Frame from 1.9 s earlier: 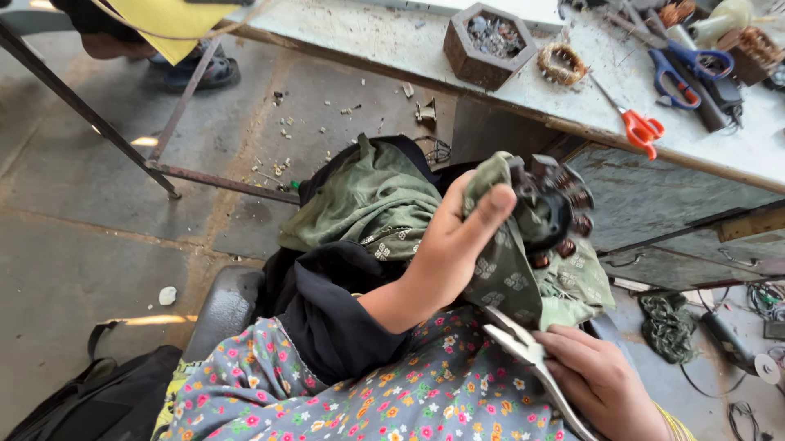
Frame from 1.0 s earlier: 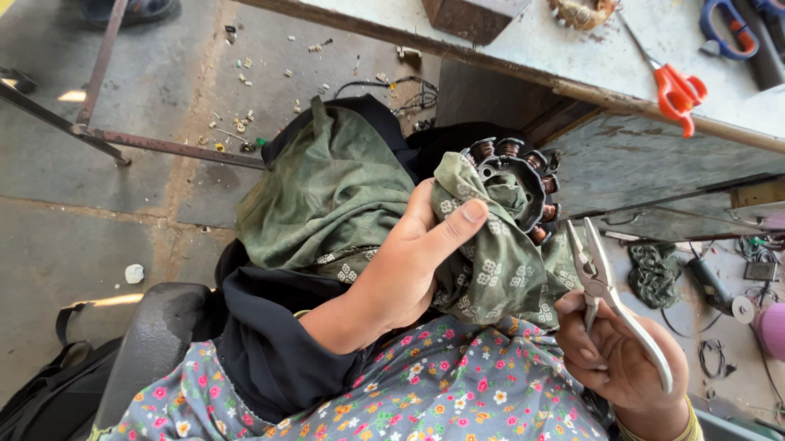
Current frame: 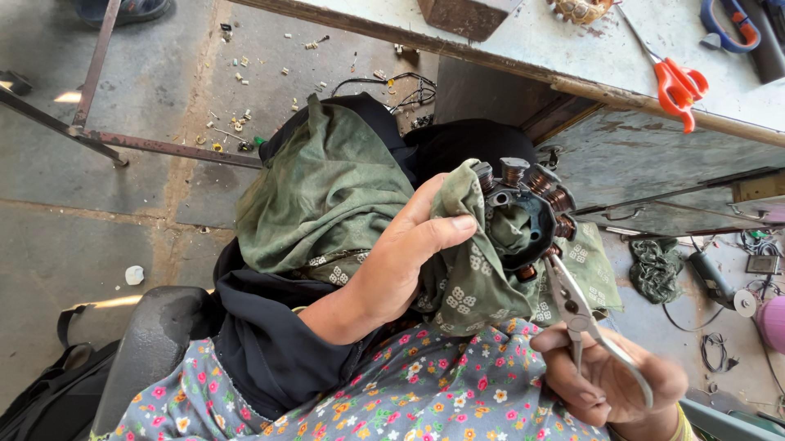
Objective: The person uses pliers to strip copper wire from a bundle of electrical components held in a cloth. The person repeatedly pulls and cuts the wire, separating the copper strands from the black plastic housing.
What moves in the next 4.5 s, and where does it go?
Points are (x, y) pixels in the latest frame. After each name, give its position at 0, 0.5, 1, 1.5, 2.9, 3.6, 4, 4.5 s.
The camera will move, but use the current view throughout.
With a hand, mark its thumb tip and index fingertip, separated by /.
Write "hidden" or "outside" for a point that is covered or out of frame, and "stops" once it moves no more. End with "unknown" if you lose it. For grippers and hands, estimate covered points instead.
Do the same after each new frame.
black stator with copper coils: (525, 216) (528, 222) (486, 222) (521, 245) (546, 296) (482, 321) (433, 301) (436, 275)
green patterned cloth: (472, 276) (480, 278) (469, 283) (484, 311) (538, 370) (548, 334) (516, 317) (514, 288)
metal needle-nose pliers: (577, 316) (560, 312) (531, 304) (579, 314) (615, 369) (508, 382) (475, 388) (504, 366)
left hand: (463, 222)/(482, 188) (475, 218)/(490, 195) (423, 185)/(495, 215) (472, 254)/(485, 200) (530, 338)/(518, 216) (448, 280)/(461, 282) (398, 192)/(448, 270) (383, 189)/(435, 240)
right hand: (667, 352)/(537, 338) (549, 339)/(536, 323) (531, 316)/(519, 297) (587, 337)/(597, 298) (630, 386)/(656, 346) (538, 419)/(538, 369) outside/(462, 431) (518, 440)/(474, 436)

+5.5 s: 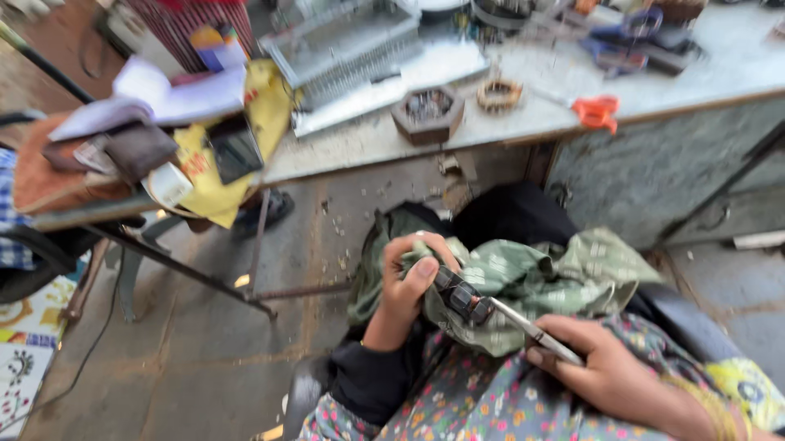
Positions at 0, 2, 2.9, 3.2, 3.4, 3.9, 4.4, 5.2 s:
black stator with copper coils: (460, 294) (465, 321) (471, 278) (494, 259) (510, 257) (494, 247) (512, 271) (532, 291)
green patterned cloth: (509, 288) (548, 305) (509, 302) (518, 306) (519, 311) (504, 297) (523, 307) (521, 317)
metal needle-nose pliers: (530, 328) (515, 376) (545, 325) (562, 285) (585, 273) (584, 294) (644, 254) (696, 235)
strand of copper wire: hidden hidden hidden hidden hidden (528, 275) (591, 229) (620, 239)
left hand: (433, 258)/(448, 263) (480, 264)/(482, 303) (437, 250)/(444, 253) (495, 292)/(470, 243) (514, 289)/(493, 248) (472, 238)/(477, 241) (497, 271)/(496, 252) (511, 275)/(498, 256)
right hand: (532, 358)/(531, 344) (587, 416)/(531, 398) (557, 356)/(532, 344) (568, 316)/(555, 287) (581, 297)/(594, 270) (606, 297)/(603, 277) (617, 277)/(624, 270) (666, 275)/(669, 260)

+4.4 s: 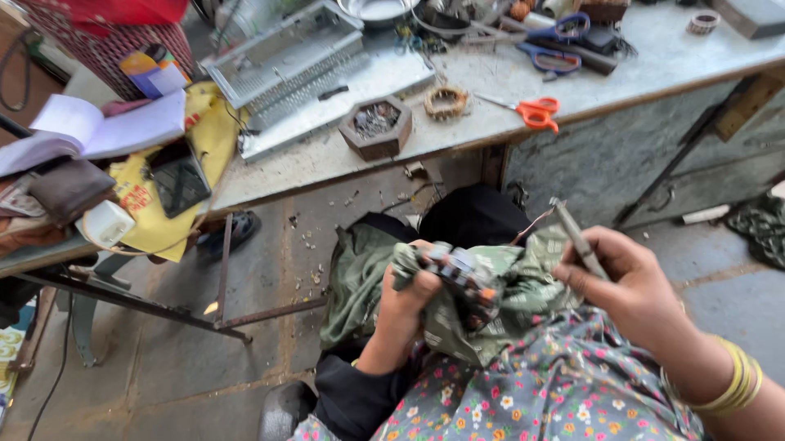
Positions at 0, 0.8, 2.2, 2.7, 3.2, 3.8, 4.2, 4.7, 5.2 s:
black stator with copper coils: (459, 277) (483, 292) (383, 241) (379, 257) (299, 259) (414, 242) (444, 259) stops
green patterned cloth: (472, 312) (475, 319) (432, 289) (430, 296) (387, 272) (416, 273) (443, 239) stops
metal needle-nose pliers: (581, 245) (624, 223) (751, 158) hidden hidden (542, 315) (543, 301) (540, 296) (536, 292)
strand of copper wire: (532, 225) (559, 232) (589, 172) hidden hidden hidden (530, 225) (552, 184) (550, 193)
left hand: (443, 280)/(443, 259) (461, 280)/(449, 260) (374, 245)/(374, 230) (367, 260)/(367, 236) (308, 236)/(287, 239) (410, 257)/(386, 238) (447, 282)/(419, 252) stops
right hand: (560, 270)/(566, 262) (603, 263)/(604, 249) (708, 215)/(721, 213) unknown

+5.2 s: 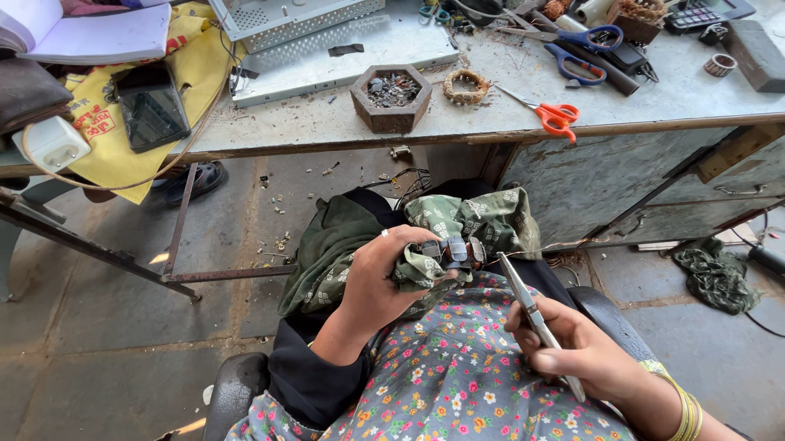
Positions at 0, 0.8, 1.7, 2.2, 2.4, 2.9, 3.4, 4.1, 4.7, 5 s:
black stator with copper coils: (451, 252) (461, 251) (458, 243) (424, 229) (438, 275) (458, 289) (412, 214) (460, 265) (466, 273) (471, 264)
green patterned cloth: (456, 227) (463, 223) (440, 273) (429, 265) (457, 265) (477, 269) (433, 261) (452, 281) (458, 254) (456, 270)
metal needle-nose pliers: (527, 303) (518, 295) (540, 295) (558, 294) (606, 248) (677, 249) (555, 270) (523, 313) (528, 314) (515, 303)
strand of copper wire: (570, 206) (555, 216) (540, 215) (529, 209) (570, 225) (638, 225) (517, 197) (607, 255) (611, 298) (613, 293)
left hand: (453, 276)/(431, 240) (455, 276)/(441, 238) (447, 250)/(436, 234) (418, 234)/(408, 224) (426, 267)/(425, 249) (446, 270)/(447, 247) (404, 228)/(384, 211) (452, 283)/(441, 250) (459, 292)/(450, 258) (467, 278)/(452, 249)
right hand: (539, 357)/(509, 326) (525, 318)/(494, 304) (543, 310)/(534, 321) (568, 312)/(548, 328) (608, 279)/(581, 303) (678, 278)/(641, 301) (568, 297)/(539, 309) (534, 325)/(493, 322) (545, 320)/(498, 341) (521, 324)/(505, 346)

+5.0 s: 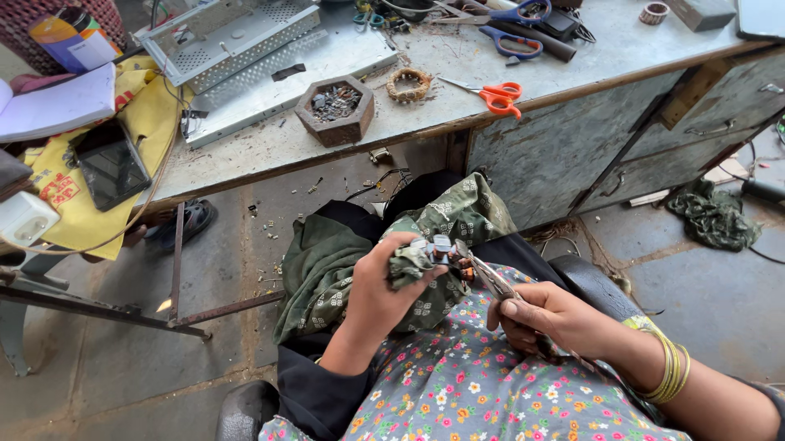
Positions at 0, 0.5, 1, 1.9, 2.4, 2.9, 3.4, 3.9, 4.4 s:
black stator with copper coils: (443, 255) (458, 251) (463, 269) (417, 218) (446, 239) (428, 223) (423, 219) (438, 240) (435, 230)
green patterned cloth: (429, 263) (434, 261) (428, 247) (412, 256) (439, 265) (423, 256) (425, 253) (429, 265) (435, 261)
metal needle-nose pliers: (498, 284) (517, 269) (519, 272) (542, 258) (569, 236) (517, 294) (520, 287) (515, 283) (526, 264)
strand of copper wire: (589, 257) (579, 260) (535, 251) (565, 224) (571, 194) (480, 237) (480, 236) (479, 235) (485, 217)
left hand: (441, 269)/(422, 244) (451, 271)/(435, 234) (458, 290)/(446, 254) (410, 225)/(406, 213) (449, 255)/(429, 237) (426, 239)/(400, 223) (420, 234)/(400, 222) (437, 256)/(416, 235) (433, 251)/(409, 232)
right hand: (506, 304)/(496, 329) (535, 278)/(525, 314) (535, 290)/(526, 326) (560, 271)/(553, 306) (582, 236)/(566, 253) (532, 298)/(497, 328) (529, 294)/(497, 320) (527, 289)/(493, 326) (525, 276)/(509, 290)

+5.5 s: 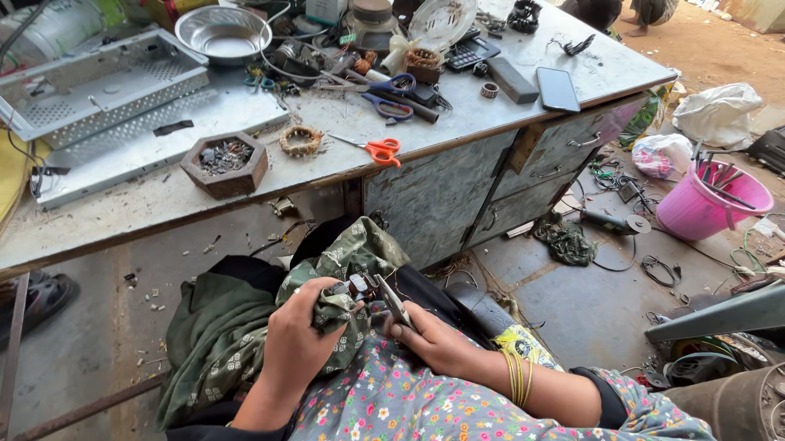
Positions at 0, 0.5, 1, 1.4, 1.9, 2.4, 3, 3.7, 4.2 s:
black stator with copper coils: (359, 290) (342, 280) (351, 288) (358, 304) (341, 283) (311, 290) (330, 288) (324, 281) (306, 266)
green patterned cloth: (337, 300) (334, 310) (329, 314) (340, 318) (338, 316) (327, 329) (333, 314) (324, 311) (315, 301)
metal needle-nose pliers: (396, 306) (401, 317) (409, 318) (412, 301) (410, 292) (410, 327) (409, 340) (402, 327) (407, 322)
strand of copper wire: (392, 269) (389, 277) (395, 283) (398, 269) (395, 262) (395, 285) (392, 292) (380, 288) hidden
left hand: (347, 313)/(335, 283) (336, 296)/(314, 278) (345, 303)/(327, 281) (349, 315)/(336, 290) (325, 295)/(315, 282) (293, 307)/(295, 299) (322, 299)/(304, 279) (321, 295)/(294, 284) (310, 287)/(282, 279)
right hand: (394, 329)/(390, 327) (400, 329)/(403, 329) (416, 327)/(423, 343) (423, 311)/(428, 336) (420, 314)/(424, 343) (422, 347)/(428, 369) (416, 359)/(419, 368) (408, 350)/(386, 345) (412, 341)/(388, 332)

